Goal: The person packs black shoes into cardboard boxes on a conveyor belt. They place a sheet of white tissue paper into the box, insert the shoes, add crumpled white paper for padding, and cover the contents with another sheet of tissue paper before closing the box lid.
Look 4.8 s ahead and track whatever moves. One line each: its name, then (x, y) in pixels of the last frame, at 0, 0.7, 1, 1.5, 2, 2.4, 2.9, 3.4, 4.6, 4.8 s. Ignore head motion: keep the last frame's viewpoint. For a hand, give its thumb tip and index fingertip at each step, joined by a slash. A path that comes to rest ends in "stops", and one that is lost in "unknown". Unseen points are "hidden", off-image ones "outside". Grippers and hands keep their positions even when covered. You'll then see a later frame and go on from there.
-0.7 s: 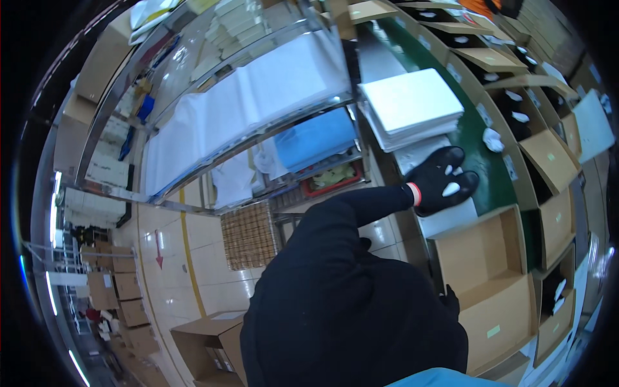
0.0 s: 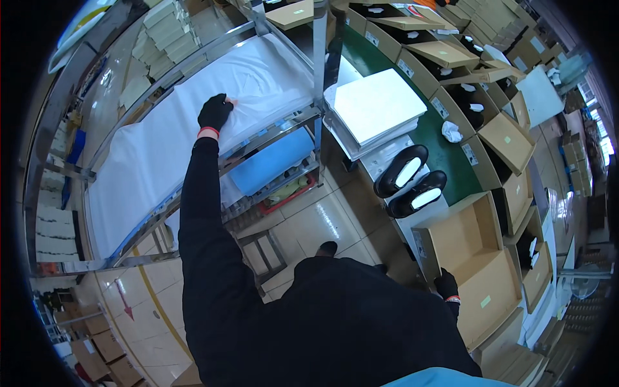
white tissue paper sheet: (193, 131) (321, 152) (411, 219) (472, 262) (478, 272) (475, 260) (482, 262) (473, 272) (472, 272) (474, 293)
black ankle boot: (401, 171) (401, 171) (401, 171) (401, 171) (401, 171) (401, 171) (401, 171) (401, 171) (449, 152) (493, 185)
left hand: (232, 99)/(223, 99) (409, 202)/(417, 202) (412, 192)/(423, 157) (443, 152)/(457, 148) (468, 162)/(479, 150) (444, 216)/(446, 207) (436, 239)/(444, 230) (443, 237)/(453, 230) (470, 134)/(471, 118) (517, 166)/(521, 150)
right hand: (435, 279)/(439, 269) (446, 225)/(422, 208) (492, 264)/(488, 258) (503, 346)/(501, 343) (498, 346)/(499, 345) (515, 330)/(525, 327) (466, 279)/(486, 262) (449, 270)/(472, 255) (449, 268)/(469, 251) (487, 243)/(501, 224)

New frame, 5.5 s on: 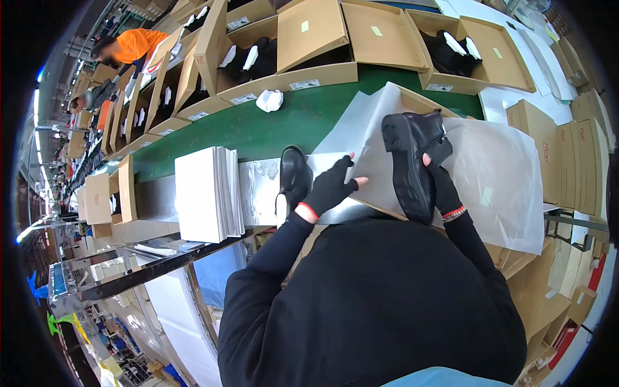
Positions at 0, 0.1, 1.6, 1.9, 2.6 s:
black ankle boot: (414, 160) (418, 160) (395, 148) stops
crumpled white paper ball: (270, 101) (270, 101) (289, 109) (349, 193) (378, 210)
left hand: (360, 180)/(350, 154) (364, 185)/(357, 156) (289, 117)/(285, 106) (342, 191)/(350, 169) (379, 224)/(372, 184)
right hand: (426, 157)/(415, 162) (428, 154)/(415, 161) (386, 222)/(402, 200) (370, 207)/(374, 170) (397, 152)/(391, 138)

